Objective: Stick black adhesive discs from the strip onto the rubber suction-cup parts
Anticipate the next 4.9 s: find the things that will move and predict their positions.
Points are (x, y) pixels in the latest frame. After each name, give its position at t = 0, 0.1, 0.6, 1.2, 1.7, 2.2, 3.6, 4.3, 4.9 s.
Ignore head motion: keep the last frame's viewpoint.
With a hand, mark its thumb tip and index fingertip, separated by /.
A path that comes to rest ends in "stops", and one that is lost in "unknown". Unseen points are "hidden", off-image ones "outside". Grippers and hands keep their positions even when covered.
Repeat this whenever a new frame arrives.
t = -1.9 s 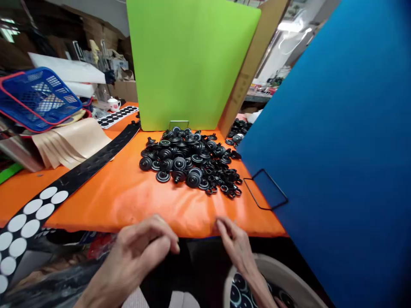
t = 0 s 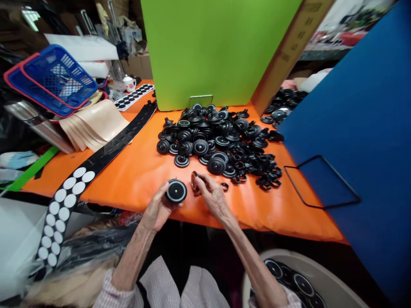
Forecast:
black suction cup: (176, 192) (175, 190) (169, 192) (177, 200) (185, 200) (186, 198) (176, 196) (146, 177) (146, 177)
black suction cup: hidden hidden (197, 167) (197, 167) (197, 167) (197, 167) (197, 167) (184, 181) (187, 193)
small black plastic ring: hidden (195, 176) (203, 184) (213, 194) (195, 204) hidden hidden hidden hidden
left hand: (170, 185)/(174, 181) (170, 184)/(173, 178) (173, 194)/(171, 181) (186, 203)/(175, 192) (191, 209)/(186, 190) (191, 206)/(188, 194) (177, 190)/(179, 188) (187, 182)/(188, 180) (189, 188)/(189, 188)

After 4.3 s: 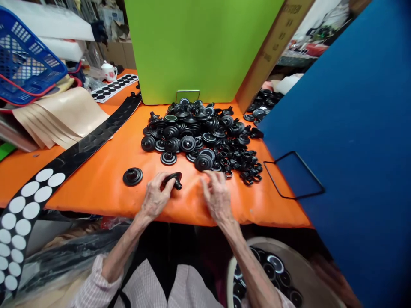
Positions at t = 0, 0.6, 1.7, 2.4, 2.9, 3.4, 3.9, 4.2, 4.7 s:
black suction cup: (172, 180) (176, 192) (178, 191) (178, 196) (173, 197) (169, 196) (153, 181) (140, 170) (140, 169)
black suction cup: (204, 162) (204, 162) (204, 162) (204, 162) (204, 162) (204, 162) (204, 162) (201, 162) (185, 187)
left hand: (176, 180)/(177, 178) (178, 186)/(177, 185) (181, 201)/(175, 187) (182, 207)/(180, 196) (171, 189)/(177, 189) (170, 190)/(175, 188) (152, 177)/(153, 174) (138, 169)/(136, 163) (182, 183)/(181, 183)
right hand: (202, 179)/(200, 173) (187, 198)/(188, 191) (182, 199)/(183, 190) (181, 202)/(182, 196) (179, 202)/(174, 184) (171, 199)/(172, 188) (192, 179)/(194, 167) (202, 163)/(202, 163) (194, 181)/(194, 175)

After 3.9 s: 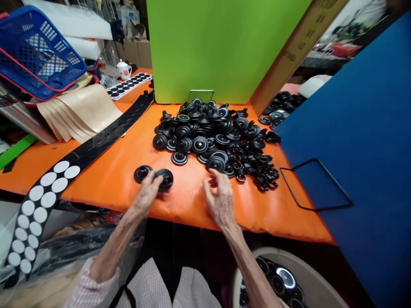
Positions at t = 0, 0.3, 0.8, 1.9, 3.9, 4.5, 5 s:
black suction cup: (164, 180) (151, 167) stops
black suction cup: (216, 163) (214, 164) (198, 188) (180, 195) (180, 205) (162, 224) (176, 212)
left hand: (164, 176)/(165, 173) (151, 166)/(148, 160) (194, 184)/(193, 184) (179, 188)/(178, 190) (189, 215)/(184, 199) (164, 219)/(173, 216) (176, 206)/(182, 206)
right hand: (205, 180)/(207, 169) (215, 165)/(215, 165) (208, 183)/(207, 177) (222, 185)/(220, 191) (185, 211)/(189, 205) (168, 232)/(161, 219) (178, 217)/(181, 207)

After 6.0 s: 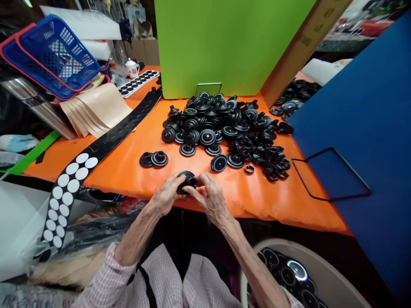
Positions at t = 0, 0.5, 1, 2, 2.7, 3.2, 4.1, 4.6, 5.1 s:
left hand: (188, 175)/(192, 176) (187, 179)/(191, 178) (186, 177)/(189, 179) (195, 192)/(191, 182) (187, 182)/(186, 180) (182, 178)/(186, 178) (185, 179)/(190, 181) (188, 178)/(192, 181) (197, 192)/(194, 181)
right hand: (187, 185)/(190, 178) (190, 187)/(188, 180) (191, 185)/(195, 172) (195, 187)/(195, 181) (189, 184)/(187, 183) (187, 190)/(179, 180) (185, 190)/(189, 187) (192, 186)/(193, 177) (198, 187)/(196, 181)

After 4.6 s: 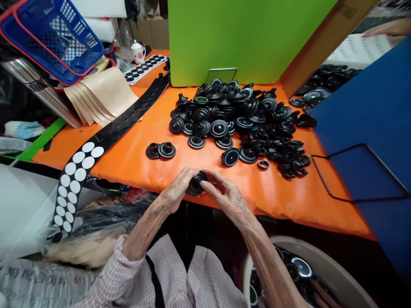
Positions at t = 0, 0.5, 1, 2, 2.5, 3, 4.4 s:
black suction cup: (196, 182) (201, 176) (193, 176) (165, 149) (163, 153) stops
black suction cup: (231, 157) (231, 157) (231, 157) (231, 157) (228, 163) (200, 174) (204, 178)
left hand: (199, 172)/(201, 175) (209, 187)/(204, 175) (191, 166)/(198, 172) (172, 148)/(161, 141) (205, 164)/(202, 164) (195, 166)/(198, 168) (209, 182)/(207, 174)
right hand: (203, 180)/(203, 171) (209, 182)/(206, 175) (207, 179)/(206, 169) (250, 163)/(252, 152) (232, 160)/(222, 155) (259, 164)/(256, 161) (212, 186)/(211, 173)

